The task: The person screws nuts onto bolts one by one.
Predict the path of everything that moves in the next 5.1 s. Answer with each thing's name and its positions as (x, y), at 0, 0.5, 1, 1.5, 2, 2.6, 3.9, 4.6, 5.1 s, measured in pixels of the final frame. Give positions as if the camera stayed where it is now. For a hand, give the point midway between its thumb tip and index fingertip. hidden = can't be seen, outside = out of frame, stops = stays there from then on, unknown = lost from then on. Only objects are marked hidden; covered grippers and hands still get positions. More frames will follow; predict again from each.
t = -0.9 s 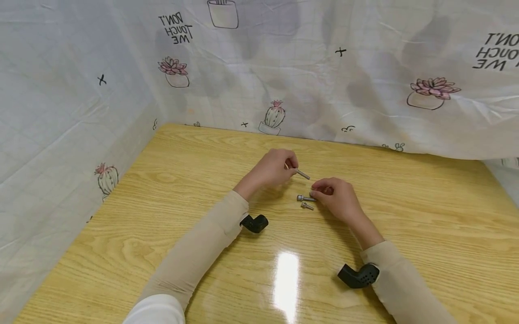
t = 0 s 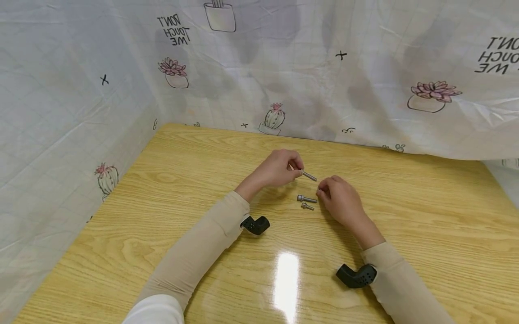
long silver bolt: (308, 176) (311, 177) (310, 174) (311, 171) (314, 170) (316, 169) stops
small silver hex nut: (315, 191) (318, 188) (320, 177) (320, 174) (324, 172) (326, 170) stops
left hand: (301, 172) (303, 174) (302, 171) (302, 169) (304, 168) (306, 166) (308, 165) stops
right hand: (318, 192) (319, 190) (319, 175) (319, 175) (323, 172) (324, 170) stops

